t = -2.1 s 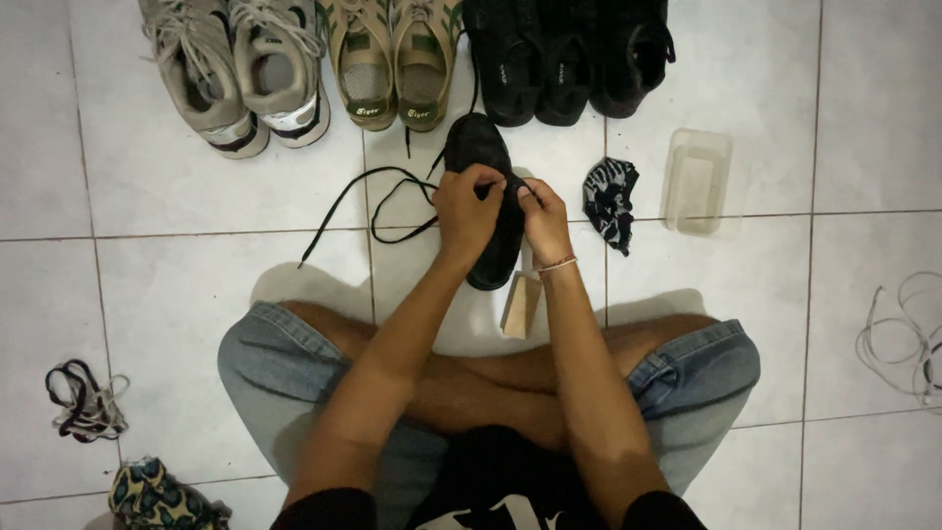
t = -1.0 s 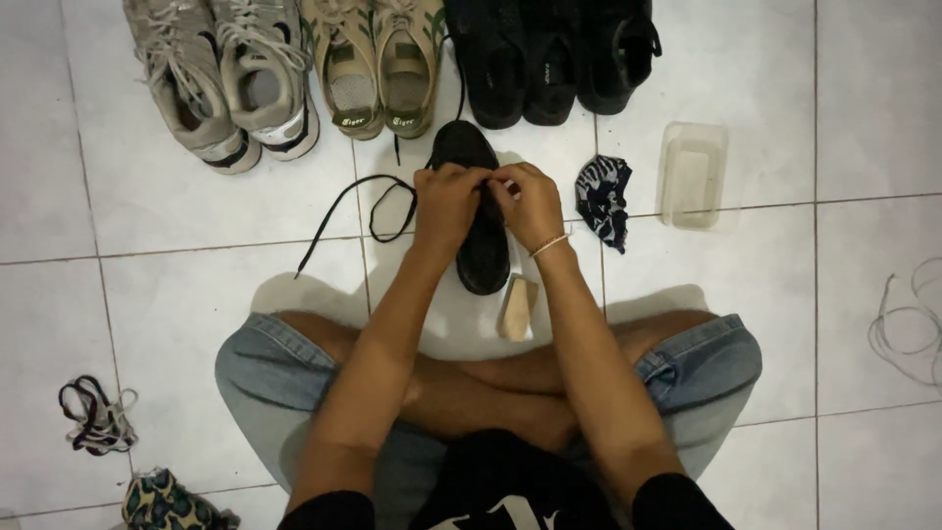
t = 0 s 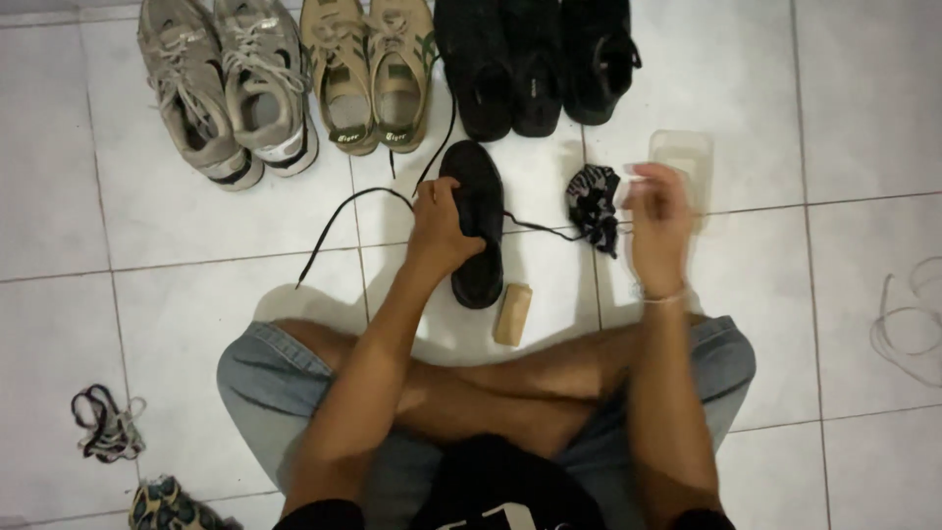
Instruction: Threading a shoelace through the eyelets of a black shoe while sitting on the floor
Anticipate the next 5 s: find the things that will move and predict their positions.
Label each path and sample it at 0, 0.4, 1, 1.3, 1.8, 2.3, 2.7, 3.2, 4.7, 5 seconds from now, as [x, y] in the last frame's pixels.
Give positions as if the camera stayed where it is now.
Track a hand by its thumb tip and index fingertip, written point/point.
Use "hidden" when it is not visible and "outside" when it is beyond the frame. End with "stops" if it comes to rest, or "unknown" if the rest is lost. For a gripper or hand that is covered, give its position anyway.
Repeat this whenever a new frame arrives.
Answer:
black shoelace: [500, 215] [477, 213] [490, 213] [495, 210] [486, 215] [483, 217] [477, 210] [477, 212] [466, 219] [464, 219]
left hand: [478, 244]/[454, 187] [454, 221]/[459, 191] [463, 201]/[472, 217] [477, 208]/[470, 213] [477, 216]/[479, 205] [458, 226]/[470, 211] [457, 228]/[469, 210] [457, 227]/[464, 218] [475, 244]/[470, 229] [476, 241]/[470, 231]
right hand: [634, 181]/[638, 163] [497, 228]/[485, 202] [510, 223]/[503, 203] [509, 226]/[496, 208] [485, 229]/[488, 219] [501, 235]/[493, 222] [486, 205]/[481, 196] [487, 206]/[487, 207] [486, 219]/[482, 219] [482, 224]/[484, 220]

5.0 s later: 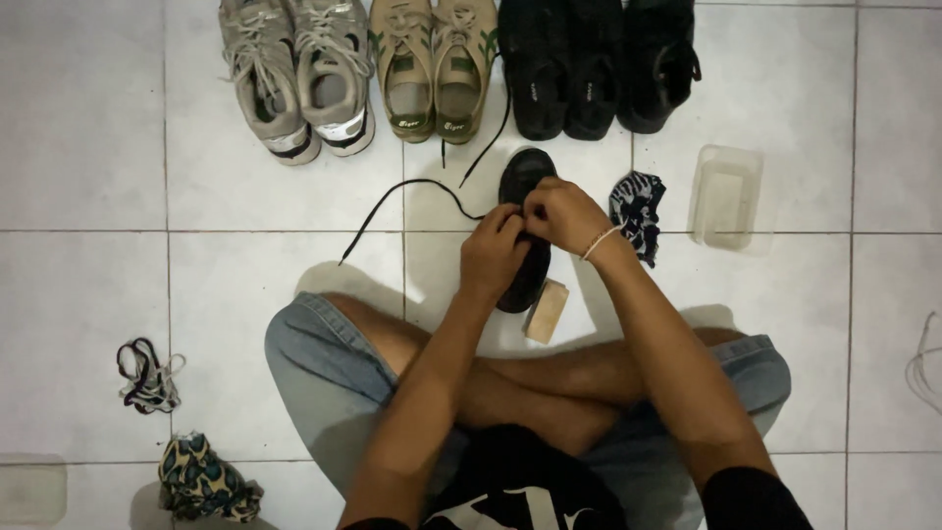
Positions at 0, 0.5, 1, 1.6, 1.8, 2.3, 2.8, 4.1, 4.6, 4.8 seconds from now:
black shoelace: [512, 215] [514, 215] [511, 216] [507, 216] [510, 214] [442, 210] [467, 214] [461, 211] [448, 221] [453, 220]
left hand: [522, 239]/[518, 228] [523, 244]/[518, 227] [523, 247]/[511, 222] [508, 208]/[509, 220] [511, 212]/[512, 214] [278, 202]/[284, 198] [466, 209]/[461, 187] [535, 230]/[530, 223] [528, 236]/[526, 224] [535, 231]/[528, 234]
right hand: [529, 221]/[531, 218] [533, 221]/[530, 215] [530, 221]/[536, 217] [515, 235]/[544, 200] [519, 246]/[540, 223] [546, 253]/[555, 233] [551, 254]/[550, 244] stops

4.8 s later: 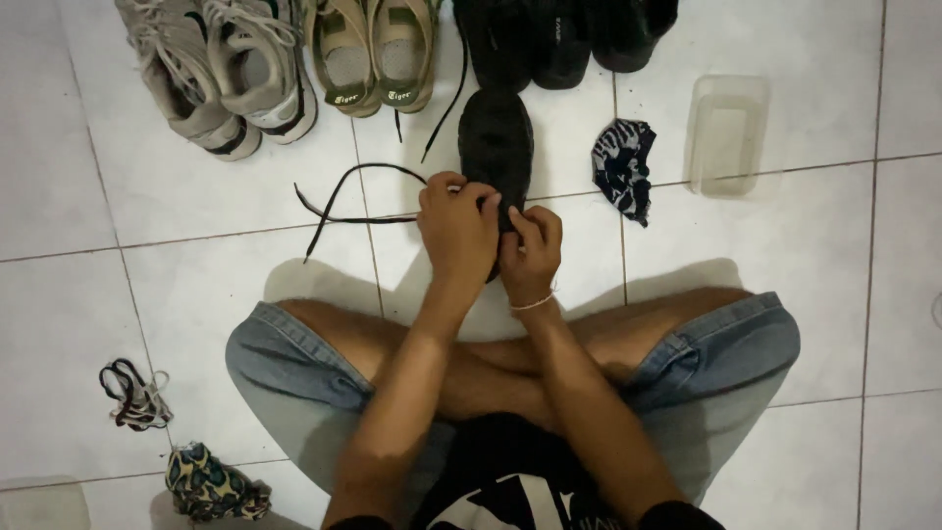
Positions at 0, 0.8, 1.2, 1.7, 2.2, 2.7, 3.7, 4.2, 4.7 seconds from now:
black shoelace: [400, 194] [391, 200] [393, 196] [397, 202] [392, 192] [386, 192] [511, 166] [528, 162] [472, 178]
left hand: [498, 196]/[490, 200] [482, 206]/[472, 210] [486, 226]/[473, 214] [476, 234]/[467, 248] [473, 187]/[459, 186] [452, 159]/[439, 166] [475, 224]/[458, 190] [458, 213]/[451, 188] [451, 185]/[453, 186]
right hand: [519, 222]/[508, 209] [518, 226]/[508, 209] [518, 224]/[514, 205] [502, 214]/[494, 181] [490, 204]/[486, 166] [499, 207]/[490, 178] [756, 9]/[729, 3] outside [484, 185]/[480, 180]

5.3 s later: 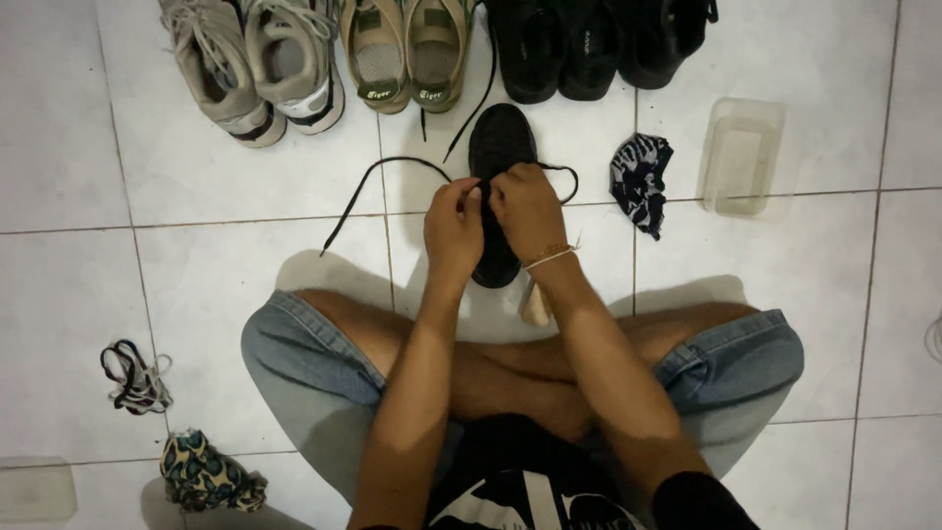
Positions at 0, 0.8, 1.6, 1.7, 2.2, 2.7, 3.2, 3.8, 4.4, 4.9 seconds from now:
black shoelace: [489, 181] [488, 179] [396, 191] [389, 200] [408, 193] [399, 211] [401, 198] [407, 192] [418, 178] [418, 157]
left hand: [474, 190]/[480, 184] [480, 183]/[481, 186] [226, 218]/[236, 220] [176, 253]/[178, 260] [472, 199]/[475, 191] [394, 238]/[380, 238] [454, 170]/[447, 183] [459, 183]/[459, 187] [436, 179]/[429, 174] [351, 104]/[355, 102]
right hand: [496, 190]/[498, 196] [495, 197]/[498, 180] [508, 209]/[511, 198] [508, 209]/[512, 194] [511, 208]/[513, 198] [517, 204]/[513, 195] [511, 194]/[513, 192] stops

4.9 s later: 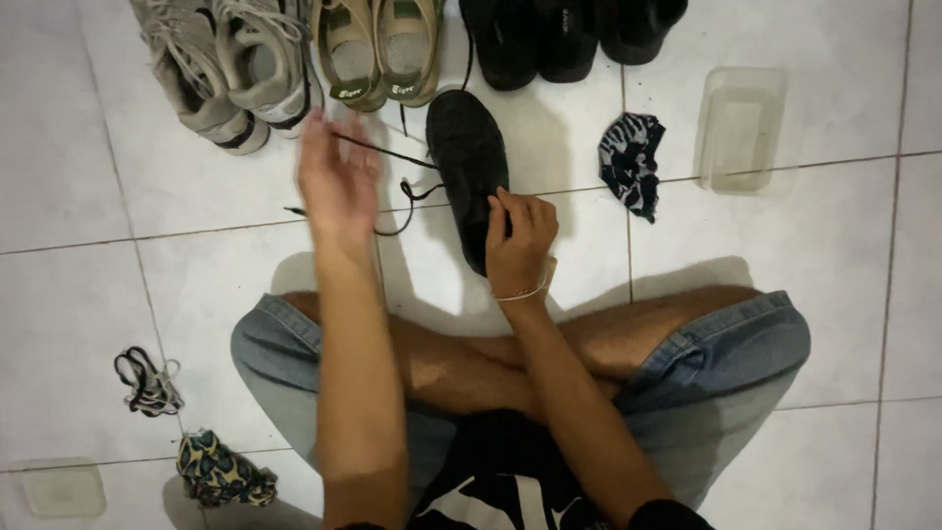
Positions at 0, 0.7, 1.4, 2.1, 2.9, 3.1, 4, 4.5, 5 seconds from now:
black shoelace: [390, 162] [359, 169] [383, 189] [389, 205] [385, 210] [388, 207] [397, 198] stops
left hand: [313, 115]/[320, 111] [11, 126]/[28, 116] [480, 181]/[466, 166] [476, 173]/[480, 177] [477, 167]/[466, 170] [472, 164]/[475, 164] [485, 178]/[484, 178] stops
right hand: [491, 195]/[494, 194] [501, 198]/[504, 191] [492, 194]/[494, 191] [487, 217]/[492, 184] [508, 201]/[498, 192] [505, 200]/[500, 189] [495, 206]/[497, 183] [508, 196]/[499, 183] [505, 194]/[507, 182]

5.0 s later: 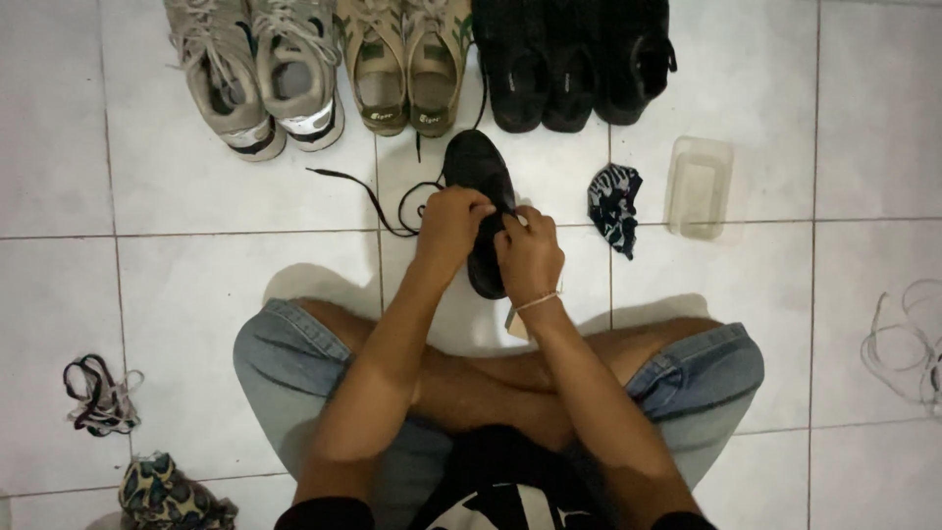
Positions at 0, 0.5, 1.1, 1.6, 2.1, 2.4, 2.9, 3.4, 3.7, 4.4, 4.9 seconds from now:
black shoe: [484, 213] [491, 213] [489, 208] [490, 209] [494, 217] [492, 222] [488, 216] [492, 205] [495, 205] [493, 203] [503, 209]
black shoelace: [406, 216] [413, 216] [412, 213] [412, 212] [415, 224] [418, 228] [409, 218] [404, 215] [402, 214] [412, 213] [496, 230]
left hand: [492, 210]/[489, 209] [500, 218]/[490, 198] [496, 197]/[491, 194] [492, 195]/[493, 206] [489, 203]/[491, 208] [497, 217]/[495, 213] [496, 209]/[495, 206] [493, 211]/[493, 200] [501, 204]/[501, 200] [499, 195]/[490, 196] outside

